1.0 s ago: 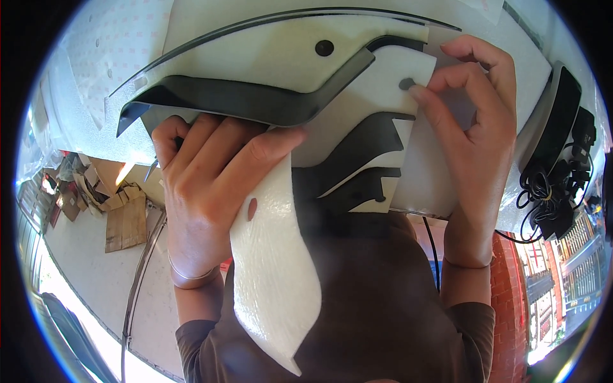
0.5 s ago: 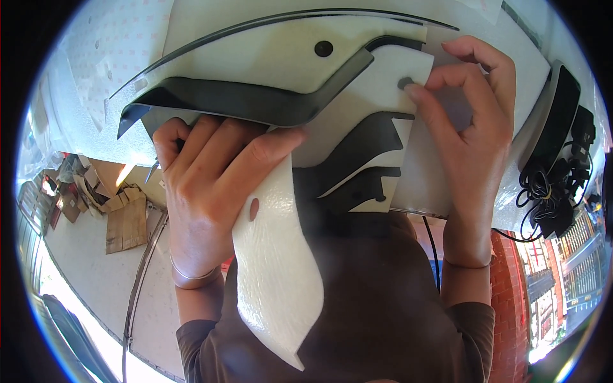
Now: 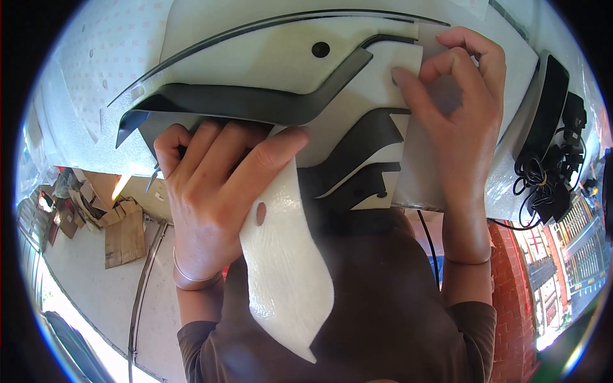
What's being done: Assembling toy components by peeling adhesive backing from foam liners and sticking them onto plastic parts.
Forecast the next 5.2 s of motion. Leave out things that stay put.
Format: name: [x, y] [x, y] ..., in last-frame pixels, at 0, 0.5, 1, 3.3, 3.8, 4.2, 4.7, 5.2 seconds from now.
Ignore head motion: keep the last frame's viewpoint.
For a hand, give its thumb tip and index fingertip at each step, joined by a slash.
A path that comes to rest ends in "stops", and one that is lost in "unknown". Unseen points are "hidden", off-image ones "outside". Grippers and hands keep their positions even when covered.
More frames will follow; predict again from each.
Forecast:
white curved foam liner: [284, 180] [288, 182] [287, 178] [282, 174] [289, 168] [288, 165] [275, 174] [232, 168]
black finned plastic part with foam liners: [308, 110] [310, 111] [307, 112] [305, 110] [305, 107] [306, 102] [298, 108] [283, 110]
left hand: [274, 166]/[296, 139] [269, 171]/[295, 137] [264, 173]/[296, 134] [259, 161]/[289, 130] [259, 168]/[294, 115] [260, 165]/[294, 115] [248, 170]/[276, 120] [199, 191]/[155, 170]
right hand: [405, 79]/[431, 84] [433, 61]/[439, 59] [420, 60]/[429, 52] [419, 54]/[426, 53] [399, 64]/[427, 29] [430, 48]/[445, 27] [349, 145]/[353, 126] [332, 158]/[348, 150]

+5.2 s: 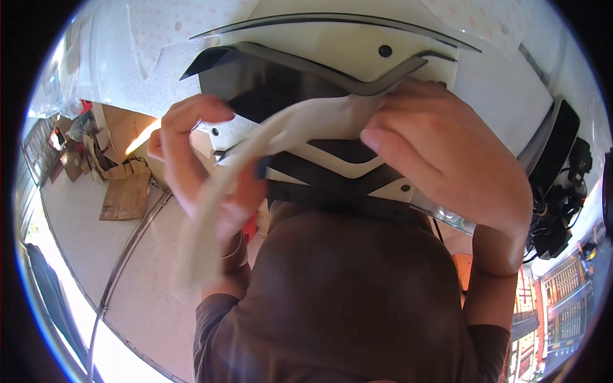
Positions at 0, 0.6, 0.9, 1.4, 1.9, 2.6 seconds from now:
white curved foam liner: [292, 124] [251, 91] [243, 75] [250, 74] [244, 74] [253, 77]
black finned plastic part with foam liners: [345, 92] [315, 130] [281, 114] [286, 106] [276, 106] [285, 111]
left hand: [253, 138]/[218, 107] [161, 113]/[173, 81] [180, 102]/[190, 84] [203, 94]/[204, 93] [200, 97]/[202, 96] [208, 97]/[195, 104]
right hand: [378, 137]/[387, 140] [379, 148]/[351, 117] [337, 133]/[291, 98] [344, 114]/[307, 82] [328, 115]/[280, 85] [328, 115]/[300, 94]

